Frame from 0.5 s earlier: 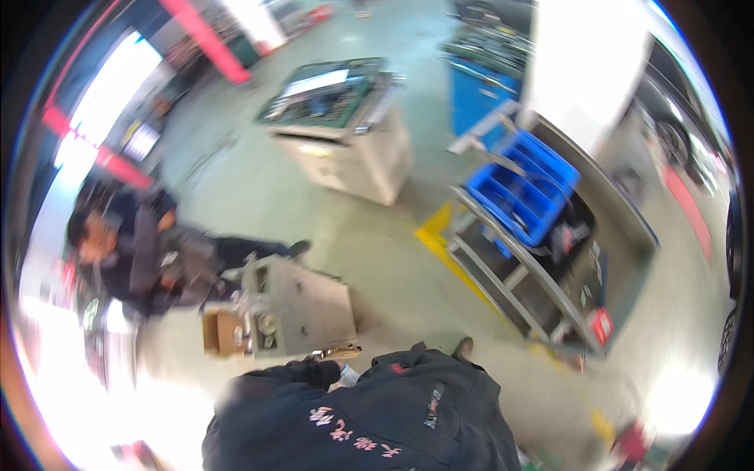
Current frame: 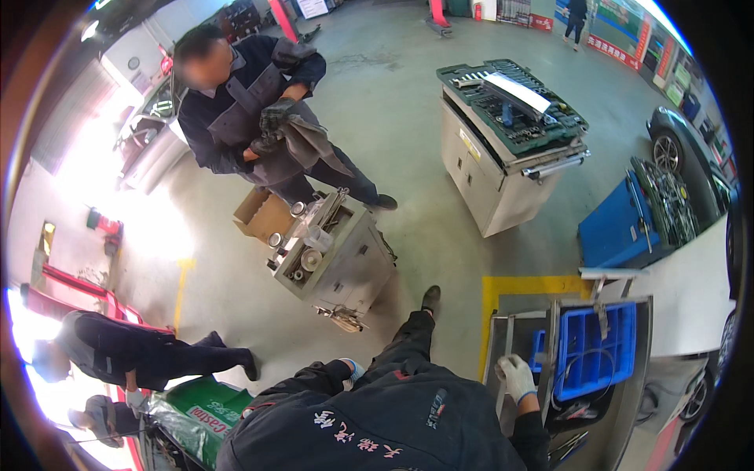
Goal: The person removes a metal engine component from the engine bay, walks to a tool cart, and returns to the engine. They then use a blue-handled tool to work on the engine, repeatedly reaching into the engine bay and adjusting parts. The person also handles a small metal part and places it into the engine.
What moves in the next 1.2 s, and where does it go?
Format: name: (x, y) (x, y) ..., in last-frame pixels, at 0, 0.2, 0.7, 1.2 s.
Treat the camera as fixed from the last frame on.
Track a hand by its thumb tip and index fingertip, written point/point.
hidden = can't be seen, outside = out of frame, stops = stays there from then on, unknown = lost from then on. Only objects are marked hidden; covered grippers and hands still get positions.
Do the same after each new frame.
left hand: (358, 379)/(357, 378) (377, 337)/(377, 338) (404, 164)/(407, 170) (351, 155)/(352, 162)
right hand: (503, 360)/(500, 362) (495, 297)/(493, 303) (467, 181)/(470, 188) (417, 62)/(417, 69)

